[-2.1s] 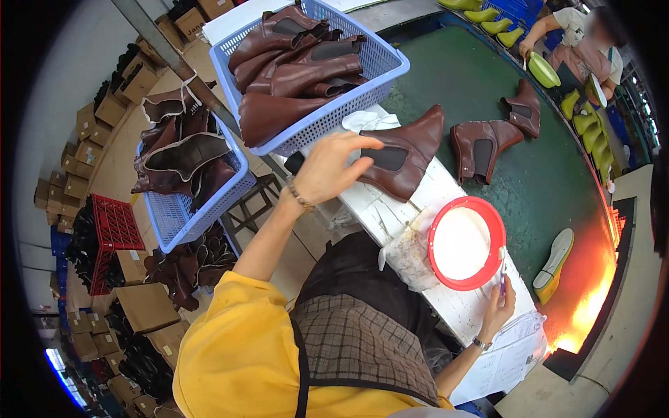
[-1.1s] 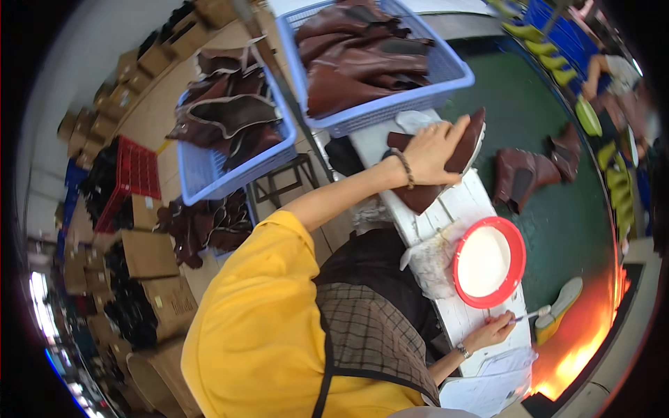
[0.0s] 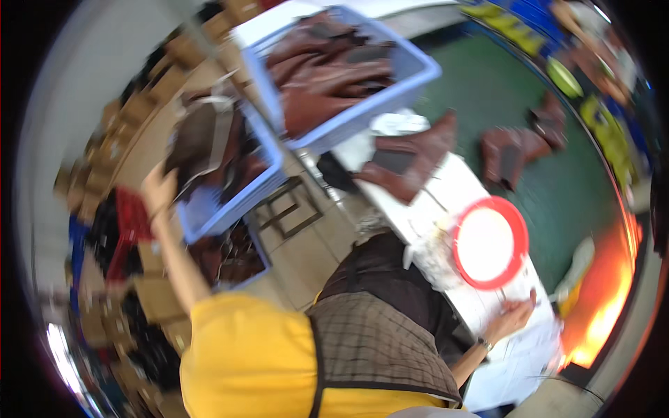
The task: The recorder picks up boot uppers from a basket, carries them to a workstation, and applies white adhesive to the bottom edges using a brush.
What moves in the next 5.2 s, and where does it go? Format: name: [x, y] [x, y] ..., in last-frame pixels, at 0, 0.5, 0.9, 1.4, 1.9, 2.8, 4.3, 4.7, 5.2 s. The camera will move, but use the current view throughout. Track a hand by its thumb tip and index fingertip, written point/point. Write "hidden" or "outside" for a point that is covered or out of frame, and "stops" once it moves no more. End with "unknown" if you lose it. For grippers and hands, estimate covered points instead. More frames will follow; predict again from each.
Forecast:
white and purple toothbrush: [526, 258] [488, 200] [494, 247] [502, 263] [514, 255] [531, 230] [550, 253] [511, 266] [508, 260]
brown boot upper: [202, 141] [409, 263] [416, 298] [424, 247] [447, 244] [502, 172] [497, 223] [519, 187] [485, 167]
left hand: [170, 172]/[166, 159] [330, 243]/[348, 230] [392, 311]/[440, 264] [440, 237]/[446, 228] [472, 234]/[477, 225] [525, 148]/[516, 123] [431, 263]/[471, 182] [477, 216]/[504, 175] [437, 222]/[467, 125]
right hand: [531, 301]/[533, 290] [466, 258]/[477, 230] [460, 282]/[466, 269] [509, 275]/[513, 266] [518, 270]/[526, 261] [491, 233]/[508, 219] [545, 271]/[550, 263] [513, 281]/[523, 273] [513, 271]/[516, 271]

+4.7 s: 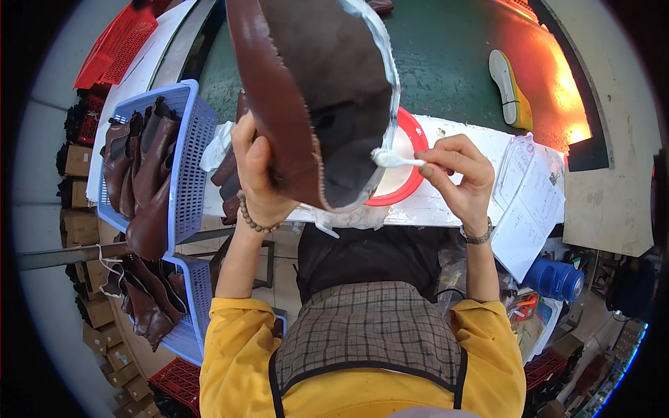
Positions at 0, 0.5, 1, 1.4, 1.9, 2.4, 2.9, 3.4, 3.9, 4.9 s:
white and purple toothbrush: [402, 161] [405, 148] [398, 135] [384, 132] [328, 150] [497, 134] [503, 146] [478, 130] [408, 150] [409, 156]
brown boot upper: [230, 172] [230, 172] [230, 172] [230, 172] [230, 172] [230, 172] [230, 172] [242, 162] [247, 161] [272, 148]
brown boot upper: [319, 99] [282, 116] [291, 179] [315, 201] [367, 239] [422, 78] [487, 72] [486, 80] stops
left hand: [318, 161]/[259, 130] [286, 208]/[221, 115] [250, 237]/[246, 144] [248, 234]/[277, 149] [253, 231]/[316, 164] [339, 91]/[372, 83] [487, 94]/[480, 94] [286, 125]/[247, 93] [247, 144]/[231, 125] [290, 160]/[258, 114]
right hand: [420, 170]/[422, 154] [421, 152]/[425, 148] [424, 142]/[423, 130] [410, 133]/[406, 124] [362, 135]/[357, 124] [494, 134]/[486, 132] [497, 150]/[494, 147] [478, 145]/[476, 138] [422, 154]/[425, 149] [421, 155]/[424, 154]

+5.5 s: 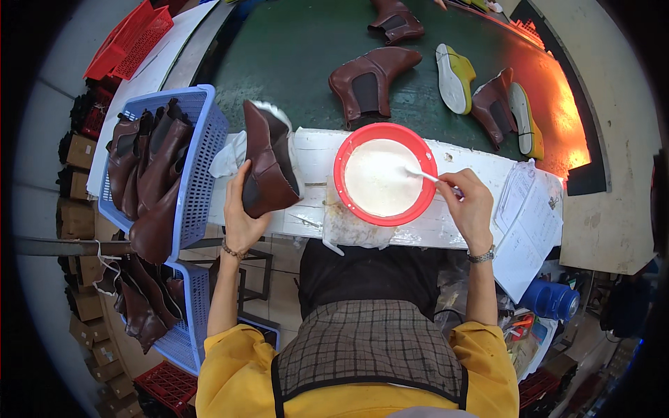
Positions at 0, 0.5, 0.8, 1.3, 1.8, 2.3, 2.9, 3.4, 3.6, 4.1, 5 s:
white and purple toothbrush: [431, 179] [420, 154] [415, 150] [397, 203] [411, 166] [418, 176] [413, 175] [402, 166] [382, 171] [457, 102] [461, 152]
brown boot upper: [269, 162] [342, 165] [343, 159] [334, 127] [344, 143] [284, 153] [301, 193] [350, 226] [367, 239] [332, 167] [336, 32]
brown boot upper: [369, 83] [369, 83] [369, 83] [369, 83] [369, 83] [369, 83] [369, 83] [369, 83] [369, 83] [369, 83] [383, 92]
left hand: [268, 209]/[251, 163] [310, 230]/[314, 187] [314, 222]/[315, 174] [320, 186]/[294, 131] [319, 208]/[308, 151] [274, 227]/[260, 157] [227, 232]/[257, 161] [267, 247]/[320, 195] [294, 260]/[346, 225] [271, 215]/[320, 180] [358, 75]/[334, 55]
right hand: [441, 185]/[444, 180] [430, 160]/[432, 154] [429, 159]/[433, 145] [416, 206]/[416, 195] [431, 175]/[434, 163] [428, 176]/[432, 173] [433, 184]/[437, 171] [424, 166]/[426, 154] [407, 168]/[406, 154] [458, 120]/[451, 116] [458, 164]/[453, 162]

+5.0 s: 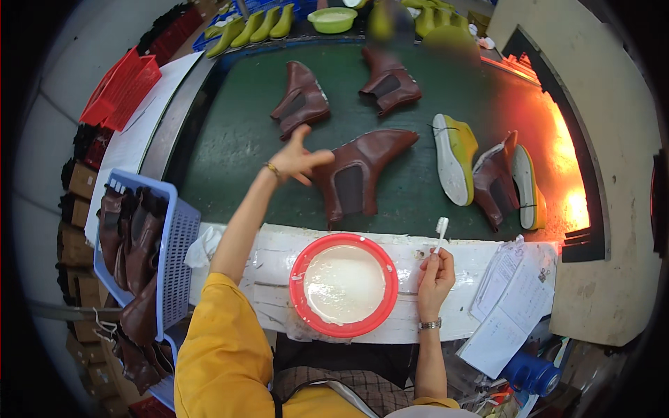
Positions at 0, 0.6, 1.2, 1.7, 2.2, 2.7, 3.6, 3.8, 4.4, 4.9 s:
white and purple toothbrush: [439, 240] [451, 230] [450, 230] [450, 230] [447, 227] [448, 231] [396, 280] [381, 284] [347, 300] [332, 316]
brown boot upper: [358, 170] [431, 161] stops
brown boot upper: [141, 311] [141, 311] [133, 301] [112, 240] [121, 242] stops
brown boot upper: hidden [125, 387] [125, 387] [125, 387] [134, 369] [118, 314] [230, 296] [229, 318] [255, 356] [235, 354]
left hand: [329, 155]/[306, 129] [241, 232]/[240, 211] [111, 309]/[119, 310] [74, 267]/[62, 249] [130, 348]/[118, 345] [115, 314]/[114, 316] [257, 312]/[264, 298] [267, 302]/[259, 284] [266, 318]/[273, 298] [242, 282]/[246, 267]
right hand: [434, 255]/[429, 252] [446, 240]/[442, 237] [445, 240]/[441, 238] [444, 240]/[440, 238] [445, 238]/[441, 232] [445, 242]/[441, 240] [409, 285]/[410, 277] [393, 289]/[397, 285] [371, 305]/[369, 296] [355, 317]/[354, 310]

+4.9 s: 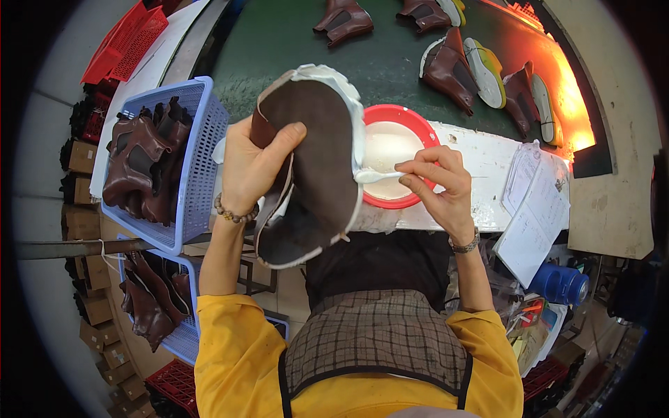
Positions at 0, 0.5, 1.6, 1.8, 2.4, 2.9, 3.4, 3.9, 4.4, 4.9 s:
white and purple toothbrush: [387, 176] [427, 161] [414, 159] [409, 173] [421, 160] [412, 157] [391, 143] [360, 146] [446, 114] [471, 125]
brown boot upper: [311, 162] [295, 159] [337, 122] [343, 120] [291, 135] [300, 164] [355, 209] [383, 218] [299, 138] [337, 62]
left hand: [297, 130]/[299, 120] [299, 212]/[269, 140] [318, 173]/[298, 130] [325, 159]/[305, 118] [265, 199]/[267, 178] [224, 207]/[278, 188] [279, 229]/[312, 204] [311, 250]/[344, 224] [273, 210]/[301, 182] [336, 91]/[336, 90]
right hand: [409, 176]/[410, 163] [442, 164]/[444, 160] [427, 169]/[431, 156] [428, 182]/[433, 168] [434, 158]/[437, 153] [431, 159]/[432, 148] [418, 144]/[416, 132] [391, 143]/[386, 130] [451, 129]/[449, 124] [469, 137]/[466, 135]

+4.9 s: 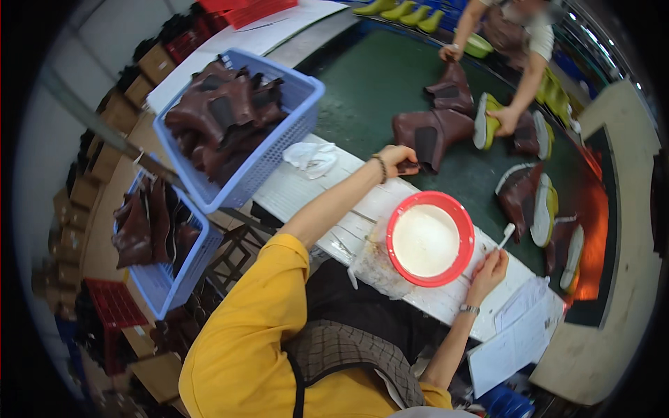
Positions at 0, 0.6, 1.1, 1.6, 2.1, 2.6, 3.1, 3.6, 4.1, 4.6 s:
white and purple toothbrush: [503, 242] [498, 239] [458, 249] [461, 259] [445, 236] [450, 254] [468, 257] [470, 232] [436, 259] [459, 248]
brown boot upper: [212, 108] [217, 101] [322, 189] [343, 183] [364, 226] [350, 186] [344, 185] [401, 221] [414, 186] [384, 176]
left hand: [413, 159]/[413, 158] [206, 106]/[169, 103] [304, 168]/[323, 139] [354, 175]/[351, 141] [372, 217]/[380, 199] [354, 197]/[347, 147] [321, 219]/[335, 176] [358, 252]/[375, 229] [377, 221]/[380, 184] [346, 206]/[345, 165]
right hand: [497, 251]/[495, 248] [493, 251]/[491, 248] [468, 258]/[471, 255] [468, 267]/[471, 263] [457, 248]/[461, 239] [462, 261]/[465, 261] [469, 267]/[472, 265] [474, 245]/[475, 240] [447, 272]/[457, 262] [463, 262]/[466, 260]

